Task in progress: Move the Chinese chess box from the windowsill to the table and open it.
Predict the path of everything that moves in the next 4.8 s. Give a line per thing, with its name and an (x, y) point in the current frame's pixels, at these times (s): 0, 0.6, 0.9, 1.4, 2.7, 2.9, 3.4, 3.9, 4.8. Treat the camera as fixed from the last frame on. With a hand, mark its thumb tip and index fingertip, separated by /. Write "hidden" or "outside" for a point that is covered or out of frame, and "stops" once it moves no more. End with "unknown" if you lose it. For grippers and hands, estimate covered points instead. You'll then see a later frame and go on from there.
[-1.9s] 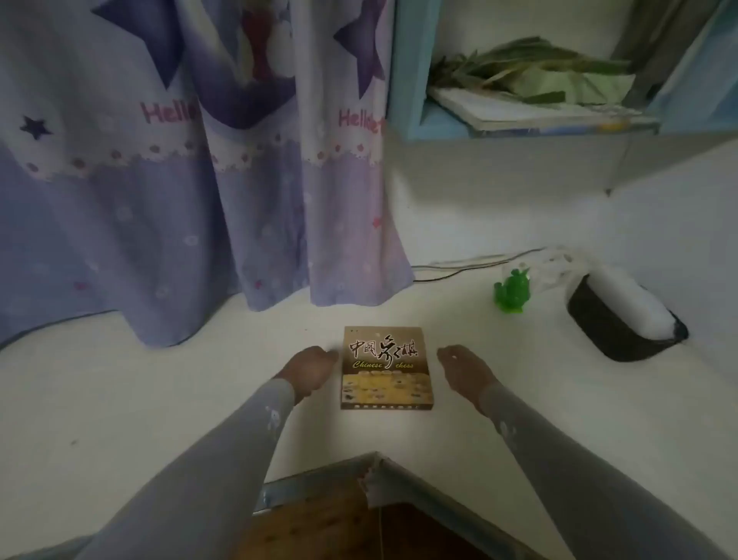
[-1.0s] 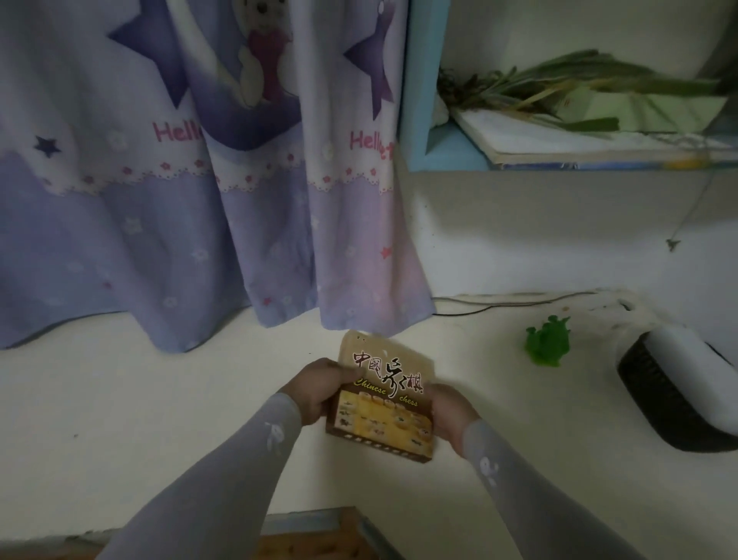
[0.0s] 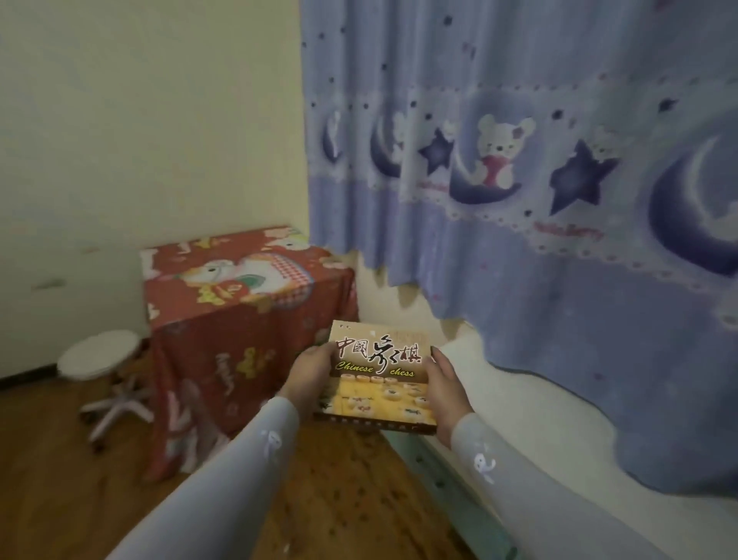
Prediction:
Chinese chess box lid: (378, 376) (166, 325) (106, 294) (10, 267) (105, 212) (136, 216) (175, 222) (190, 257) (180, 261)
left hand: (334, 347)/(344, 357) (111, 310)/(108, 314) (49, 282)/(47, 287) outside (92, 202)/(97, 203) (127, 205)/(134, 209) (170, 210)/(175, 215) (188, 247)/(189, 250) (177, 252)/(177, 253)
right hand: (426, 356)/(421, 346) (204, 297)/(206, 291) (142, 263)/(143, 261) (42, 241)/(44, 240) (118, 206)/(125, 204) (143, 207)/(153, 207) (181, 217)/(189, 216) (195, 255)/(200, 253) (185, 259)/(191, 258)

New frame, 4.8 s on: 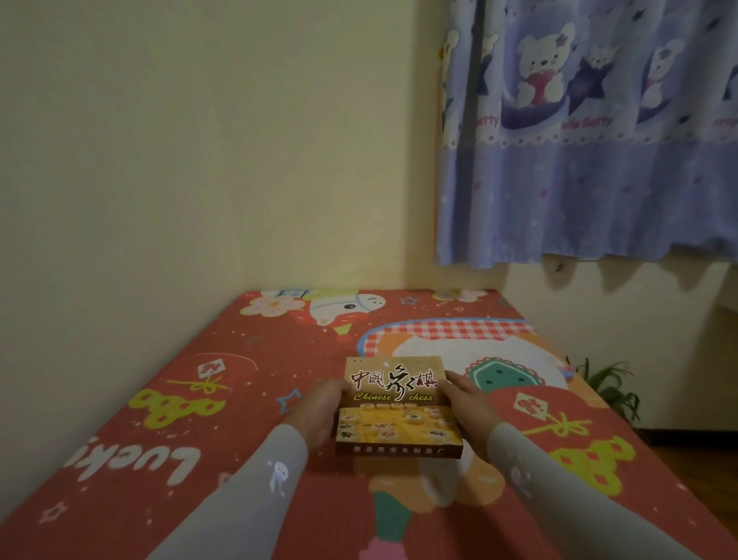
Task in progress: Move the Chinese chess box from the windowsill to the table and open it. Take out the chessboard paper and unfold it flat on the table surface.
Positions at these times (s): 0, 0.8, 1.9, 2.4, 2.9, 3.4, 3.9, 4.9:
Chinese chess box lid: (398, 405) (386, 360) (329, 328) (287, 339) stops
white box tray of chess pieces: hidden hidden (401, 383) (401, 383) (393, 377) (397, 369) (404, 352) hidden
translucent chessboard sheet with red grid: hidden hidden (404, 369) (404, 369) (389, 364) (398, 359) (405, 341) (407, 331)
left hand: (352, 392)/(363, 393) (358, 361)/(352, 363) (302, 338)/(308, 338) (269, 347)/(266, 350) (363, 353)/(359, 341) (384, 381)/(374, 339) (394, 337)/(385, 325) (399, 299)/(387, 313)
right hand: (438, 382)/(431, 373) (414, 359)/(420, 366) (354, 334)/(358, 340) (313, 343)/(312, 347) (402, 343)/(415, 334) (396, 382)/(411, 359) (413, 338)/(426, 321) (423, 289)/(416, 302)

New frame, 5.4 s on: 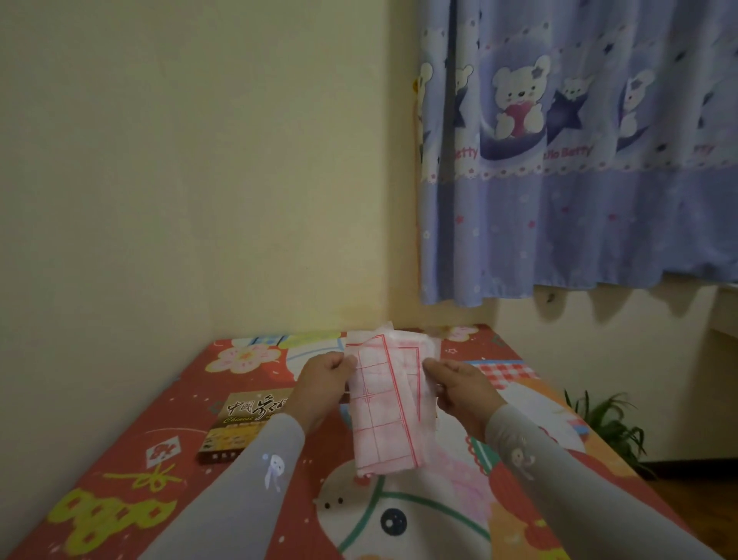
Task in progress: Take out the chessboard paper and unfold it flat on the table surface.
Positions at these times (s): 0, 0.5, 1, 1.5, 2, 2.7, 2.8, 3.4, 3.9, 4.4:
translucent chessboard sheet with red grid: (390, 400) (379, 388) (375, 417) (394, 439) (377, 404) (367, 412) (358, 419) (320, 440) (359, 482) (401, 510)
left hand: (353, 358)/(358, 378) (299, 401)/(302, 403) (333, 355)/(325, 342) (422, 372)/(416, 374) (368, 326)/(359, 327) (293, 332)/(304, 338) (282, 325)/(293, 333) (393, 357)/(391, 374) (483, 536)/(472, 541) (371, 468)/(362, 462)
right hand: (423, 362)/(414, 372) (447, 359)/(444, 361) (446, 355)/(438, 358) (426, 348)/(417, 354) (433, 345)/(419, 350) (460, 368)/(452, 365) (458, 373)/(447, 371) (462, 361)/(455, 368) (420, 448)/(409, 443) (435, 525)/(434, 480)

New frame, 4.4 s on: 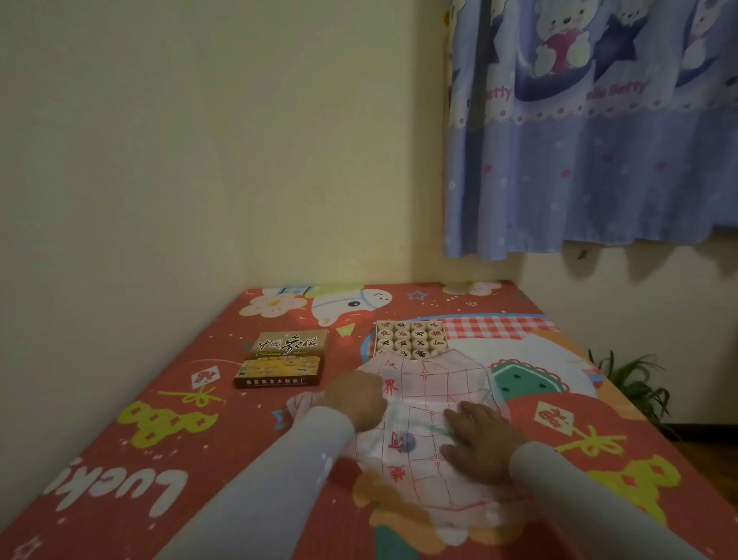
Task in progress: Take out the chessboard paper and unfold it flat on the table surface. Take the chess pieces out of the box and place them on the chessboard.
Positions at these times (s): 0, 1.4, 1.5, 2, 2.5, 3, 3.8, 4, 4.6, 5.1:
Chinese chess box lid: (283, 358) (283, 358) (283, 358) (283, 358) (283, 358) (283, 358) (283, 358) (283, 358) (283, 358) (272, 346)
translucent chessboard sheet with red grid: (415, 436) (429, 463) (428, 460) (426, 462) (434, 478) (437, 466) (435, 478) (429, 461) stops
left hand: (386, 393)/(379, 389) (355, 387)/(350, 391) (349, 383)/(344, 373) (364, 389)/(364, 369) (346, 398)/(341, 404) (338, 365)/(341, 355) (376, 408)/(369, 385) (370, 400)/(367, 380) (372, 355)/(371, 361) (313, 360)/(317, 350)
right hand: (443, 444)/(445, 410) (465, 439)/(465, 404) (462, 436)/(465, 401) (466, 435)/(463, 398) (473, 450)/(472, 409) (479, 449)/(473, 406) (469, 408)/(473, 380) (473, 405)/(481, 378) (453, 357)/(454, 353) (438, 353)/(439, 358)

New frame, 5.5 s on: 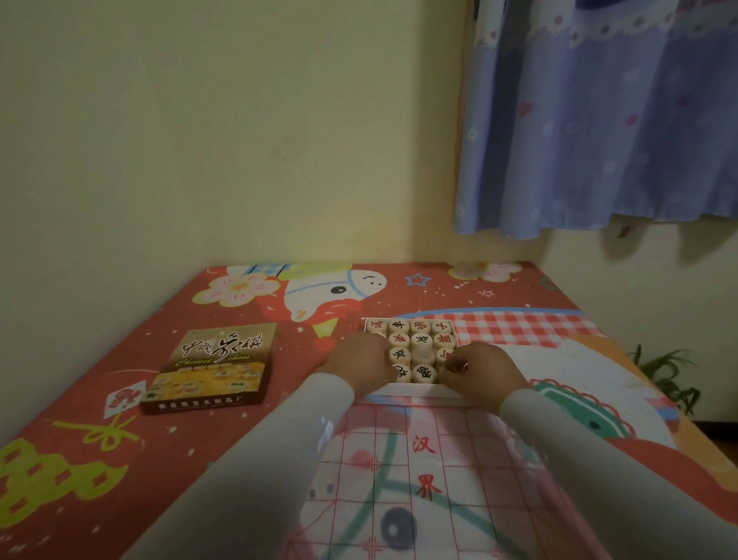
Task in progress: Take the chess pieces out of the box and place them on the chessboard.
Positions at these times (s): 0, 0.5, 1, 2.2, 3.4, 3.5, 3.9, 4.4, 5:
handful of round wooden chess pieces: hidden hidden (377, 333) (383, 311) (372, 318) (364, 326) (352, 405) (339, 451) (362, 440)
round chess piece with black character: hidden hidden hidden (444, 313) (427, 296) (416, 310) (348, 395) (327, 428) (515, 432)
left hand: (391, 367)/(383, 366) (383, 352)/(373, 346) (377, 349)/(381, 335) (382, 321)/(381, 303) (373, 299)/(361, 308) (363, 310)/(345, 322) (360, 388)/(346, 414) (338, 414)/(353, 428) (367, 396)/(385, 410)
right hand: (443, 371)/(449, 381) (440, 360)/(443, 349) (443, 357)/(443, 344) (436, 325)/(441, 309) (420, 325)/(424, 300) (410, 337)/(413, 311) (345, 436)/(340, 389) (319, 429)/(321, 412) (502, 428)/(509, 421)

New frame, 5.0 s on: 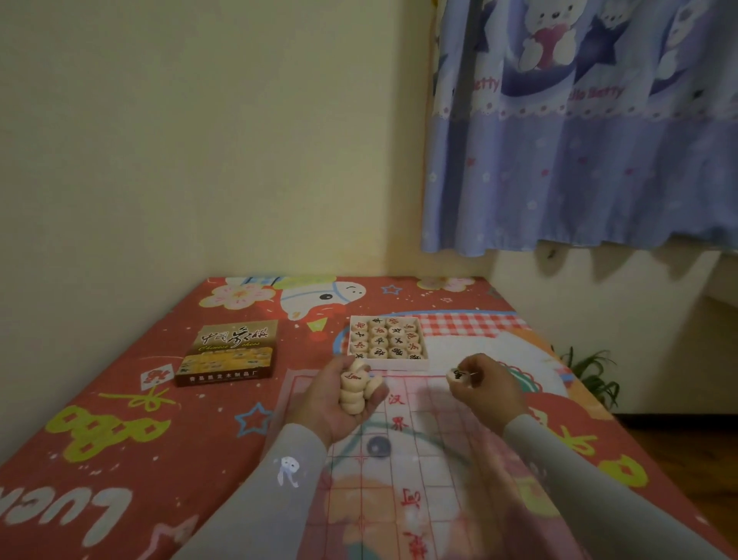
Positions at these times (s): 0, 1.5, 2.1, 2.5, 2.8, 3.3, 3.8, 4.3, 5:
handful of round wooden chess pieces: (357, 388) (384, 389) (396, 413) (383, 408) (371, 399) (368, 396) (365, 394) (325, 385) (314, 396)
round chess piece with black character: (459, 376) (502, 390) stops
round chess piece with red character: (359, 365) (388, 365) (410, 380) (423, 379) (452, 378) (446, 390) (427, 374) (389, 370) (355, 368)
left hand: (362, 356)/(374, 367) (388, 357)/(402, 371) (419, 386)/(425, 388) (393, 367)/(410, 385) (380, 368)/(393, 380) (377, 366)/(388, 376) (373, 365)/(382, 375) (331, 357)/(339, 370) (319, 371)/(328, 380)
right hand: (451, 377)/(456, 373) (498, 385)/(502, 388) (411, 392)/(407, 364) (419, 388)/(418, 367) (447, 380)/(452, 364) (446, 387)/(448, 382) (427, 373)/(431, 374) (389, 373)/(391, 370) (347, 368)/(350, 369)

